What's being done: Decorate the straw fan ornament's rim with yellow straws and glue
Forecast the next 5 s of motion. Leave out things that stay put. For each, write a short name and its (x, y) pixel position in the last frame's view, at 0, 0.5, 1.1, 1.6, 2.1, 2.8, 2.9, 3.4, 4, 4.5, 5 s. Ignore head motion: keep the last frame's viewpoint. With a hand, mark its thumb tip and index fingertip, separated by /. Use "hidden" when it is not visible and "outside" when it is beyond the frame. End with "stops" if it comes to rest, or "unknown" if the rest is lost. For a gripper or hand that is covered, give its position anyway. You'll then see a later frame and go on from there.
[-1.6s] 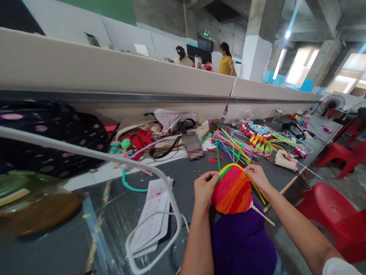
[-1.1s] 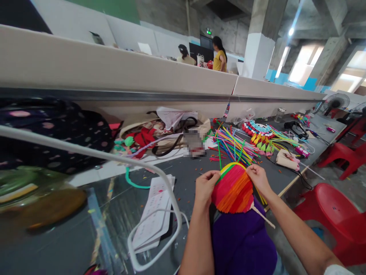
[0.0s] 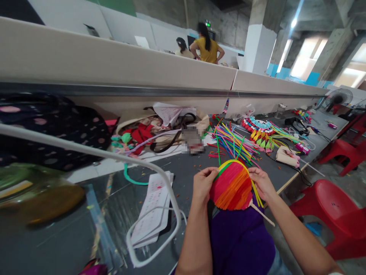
right hand: (248, 175)/(249, 172) (249, 178)/(250, 180) (250, 181)/(252, 181) (250, 184)/(251, 182) (250, 186)/(252, 188) (251, 183)/(252, 187) (252, 183)/(252, 187) (251, 189)/(251, 188) stops

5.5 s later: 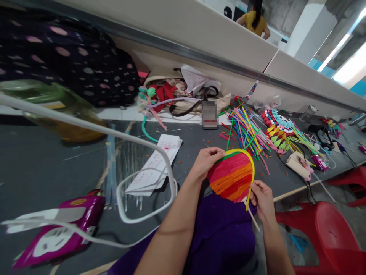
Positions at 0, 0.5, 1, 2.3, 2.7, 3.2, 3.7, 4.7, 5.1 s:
bunch of yellow straws: (253, 166) (253, 166) (253, 170) (252, 165) (259, 156) (248, 156) (249, 154) (248, 151) (244, 148)
left hand: (227, 154)/(225, 155) (227, 154)/(225, 156) (225, 154)/(222, 156) (227, 155)/(227, 157) (228, 155)/(228, 158) (225, 156)/(228, 159) (226, 156)/(227, 159) (226, 156)/(228, 155) (220, 149)/(222, 151)
right hand: (252, 184)/(250, 186) (252, 184)/(251, 188) (251, 189)/(249, 192) (255, 185)/(254, 188) (253, 158)/(249, 151) (233, 153)/(231, 157) (235, 153)/(232, 158) (235, 150)/(233, 155) (239, 148)/(236, 149)

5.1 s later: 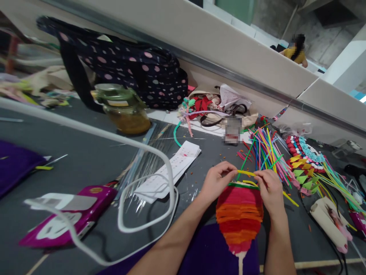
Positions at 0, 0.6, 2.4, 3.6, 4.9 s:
bunch of yellow straws: (263, 178) (259, 175) (246, 170) (265, 206) (274, 221)
left hand: (237, 172)/(238, 175) (241, 175)/(240, 165) (220, 159)/(217, 161) (242, 174)/(243, 171) (242, 187)/(242, 184)
right hand: (257, 177)/(253, 176) (257, 176)/(253, 179) (304, 177)/(299, 174) (253, 190)/(243, 182) (264, 194)/(261, 193)

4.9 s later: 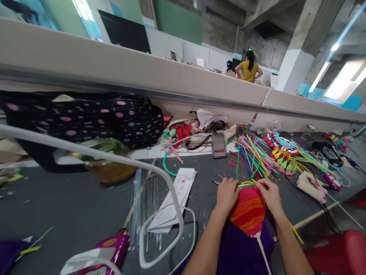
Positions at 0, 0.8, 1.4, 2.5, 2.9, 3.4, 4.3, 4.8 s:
red and orange straw fan ornament: (248, 209) (247, 216) stops
bunch of yellow straws: (272, 200) (272, 195) (259, 179) stops
right hand: (259, 184)/(257, 185) (258, 182)/(257, 184) (253, 182)/(249, 185) (249, 184)/(246, 186) stops

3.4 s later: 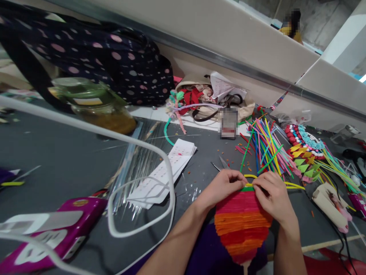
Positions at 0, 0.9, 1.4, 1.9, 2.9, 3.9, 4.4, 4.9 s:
bunch of yellow straws: (270, 184) (269, 184) (269, 184) (269, 184) (270, 186) (278, 192) (280, 193) (293, 196)
right hand: (256, 186)/(252, 187) (255, 186)/(250, 188) (255, 187)/(250, 189) (254, 187)/(249, 189) (261, 185)/(259, 189) (267, 186)/(262, 190) (267, 189)/(261, 192) (266, 189)/(260, 190)

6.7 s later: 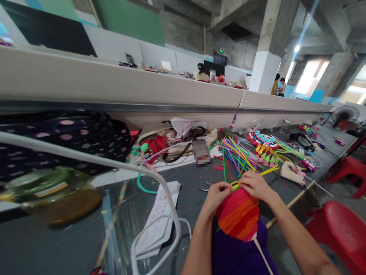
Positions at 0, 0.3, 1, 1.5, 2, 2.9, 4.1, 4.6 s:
red and orange straw fan ornament: (238, 214) (237, 214) (238, 215) (238, 215) (238, 216) (237, 214) (236, 214) (232, 208)
bunch of yellow straws: (260, 175) (259, 172) (259, 176) (258, 176) (257, 177) (257, 182) (260, 189) (261, 190)
right hand: (241, 184)/(239, 186) (240, 184)/(238, 187) (237, 187)/(234, 189) (237, 188)/(233, 190) (236, 189)/(233, 191) (243, 181)/(240, 184) (237, 186)/(234, 190) (237, 187)/(234, 191)

